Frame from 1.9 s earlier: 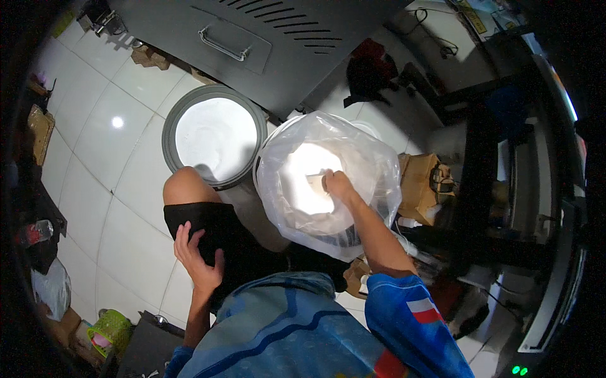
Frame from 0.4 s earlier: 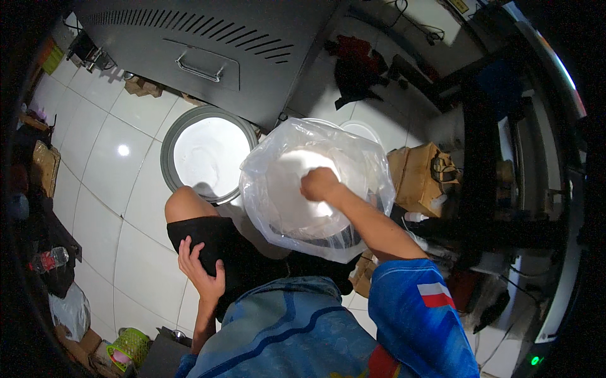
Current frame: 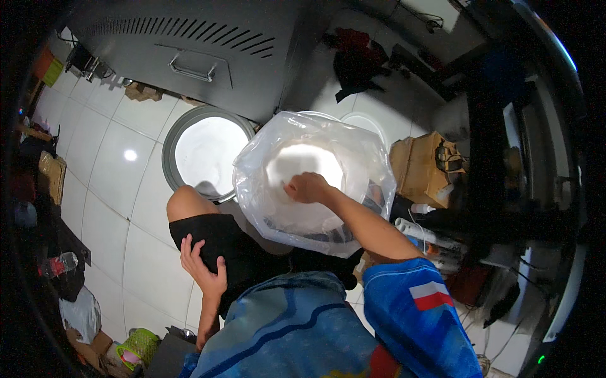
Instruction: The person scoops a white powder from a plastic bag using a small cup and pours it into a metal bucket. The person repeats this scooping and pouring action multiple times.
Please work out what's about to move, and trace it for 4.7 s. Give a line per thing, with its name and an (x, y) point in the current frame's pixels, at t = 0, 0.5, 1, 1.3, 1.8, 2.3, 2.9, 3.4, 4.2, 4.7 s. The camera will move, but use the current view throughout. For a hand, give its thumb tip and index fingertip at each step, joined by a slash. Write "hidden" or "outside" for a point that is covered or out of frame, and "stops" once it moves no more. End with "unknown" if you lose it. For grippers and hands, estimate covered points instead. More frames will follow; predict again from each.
small translucent plastic scoop cup: (289, 194) (273, 186) (271, 178) (297, 176) (289, 198) (274, 165) (305, 182) (275, 201) (318, 167) (301, 190)
left hand: (221, 256)/(202, 242) (219, 256)/(201, 242) (211, 261)/(192, 248) stops
right hand: (287, 186)/(298, 191) (272, 173)/(278, 174) (269, 160)/(275, 165) (291, 165)/(296, 165) (283, 182)/(291, 183) (276, 147)/(280, 153) (301, 172)/(308, 174) (273, 188)/(280, 188) (320, 161)/(326, 166) (305, 181)/(309, 195)

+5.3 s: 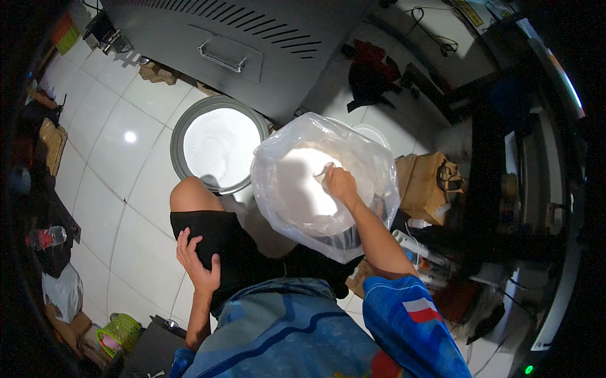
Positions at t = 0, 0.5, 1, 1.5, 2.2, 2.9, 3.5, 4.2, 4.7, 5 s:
small translucent plastic scoop cup: (322, 176) (302, 185) (316, 195) (306, 159) (285, 195) (299, 200) (296, 187) (309, 203) (324, 176) (305, 183)
left hand: (215, 253)/(199, 238) (214, 251)/(197, 237) (216, 251)/(199, 236) (216, 251)/(199, 236) (217, 249)/(198, 234) (215, 248)/(194, 230) (210, 241)/(181, 222) stops
right hand: (329, 167)/(331, 179) (316, 171)/(310, 190) (325, 182)/(322, 197) (314, 152)/(314, 162) (285, 182)/(288, 184) (293, 176)/(298, 180) (300, 172)/(303, 175) (302, 187)/(308, 190) (329, 167)/(333, 175) (310, 172)/(315, 186)

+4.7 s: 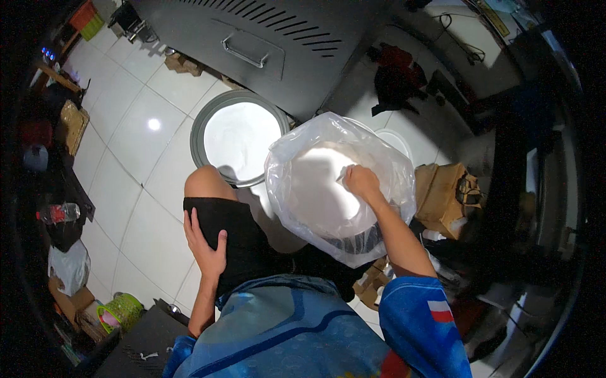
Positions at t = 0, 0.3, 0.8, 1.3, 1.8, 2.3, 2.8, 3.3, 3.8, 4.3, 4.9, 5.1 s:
small translucent plastic scoop cup: (343, 178) (322, 183) (334, 195) (317, 179) (300, 168) (301, 163) (330, 182) (313, 182) (321, 167) (323, 169) (300, 198) (325, 204)
right hand: (348, 170)/(352, 177) (328, 172)/(333, 187) (338, 186)/(344, 196) (321, 171)/(330, 181) (301, 159)/(309, 163) (304, 144)/(309, 152) (329, 172)/(334, 174) (311, 165)/(316, 168) (319, 157)/(321, 159) (322, 159)/(324, 159) (298, 188)/(303, 189) (320, 197)/(329, 197)

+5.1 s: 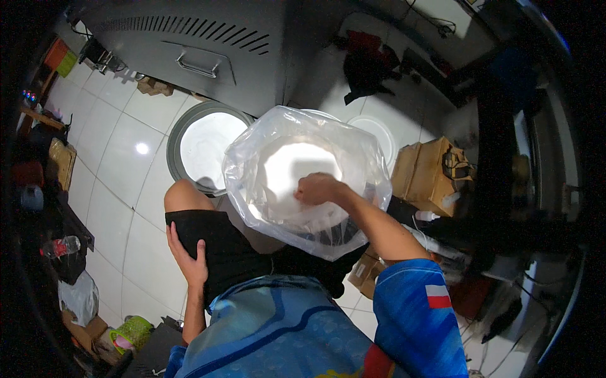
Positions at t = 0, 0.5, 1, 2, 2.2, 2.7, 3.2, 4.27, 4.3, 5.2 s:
small translucent plastic scoop cup: (303, 200) (319, 165) (291, 192) (285, 193) (279, 182) (305, 179) (278, 167) (293, 161) stops
right hand: (296, 193)/(307, 192) (319, 157)/(326, 162) (292, 182)/(297, 193) (292, 187)/(293, 189) (288, 169)/(285, 182) (312, 171)/(316, 177) (287, 157)/(285, 169) (301, 157)/(301, 161) (304, 157)/(306, 159) (299, 149)/(299, 155)

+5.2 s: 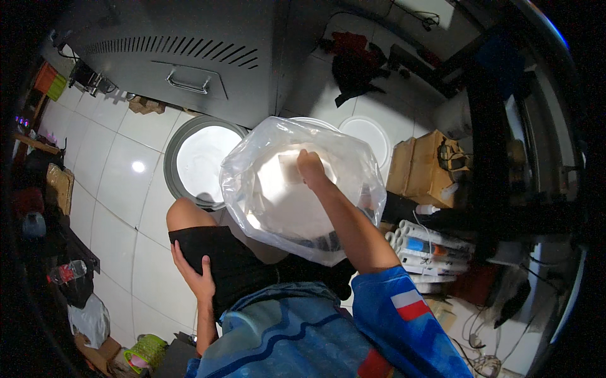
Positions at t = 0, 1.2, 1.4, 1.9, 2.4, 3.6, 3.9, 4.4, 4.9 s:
small translucent plastic scoop cup: (291, 168) (277, 188) (287, 188) (296, 188) (311, 190) (290, 182) (302, 193) (293, 181) (289, 180)
right hand: (295, 157)/(296, 162) (280, 178)/(286, 179) (284, 173)/(291, 176) (293, 176)/(301, 179) (309, 194)/(320, 194) (284, 175)/(295, 181) (294, 184)/(302, 186) (286, 172)/(297, 174) (282, 172)/(292, 175)

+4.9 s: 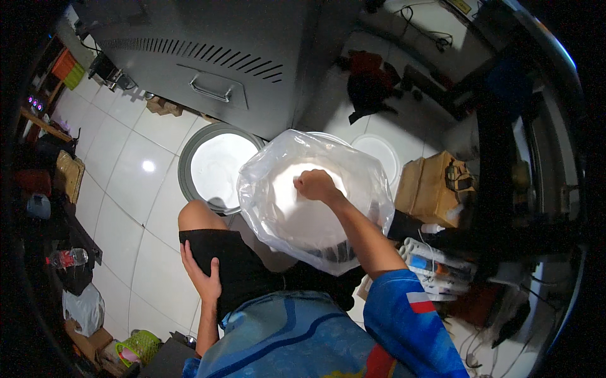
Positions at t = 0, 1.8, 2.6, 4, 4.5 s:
small translucent plastic scoop cup: (300, 192) (299, 211) (305, 203) (311, 194) (326, 191)
right hand: (294, 184)/(303, 188) (298, 203)/(305, 207) (299, 192)/(307, 194) (305, 183)/(317, 187) (327, 183)/(337, 188)

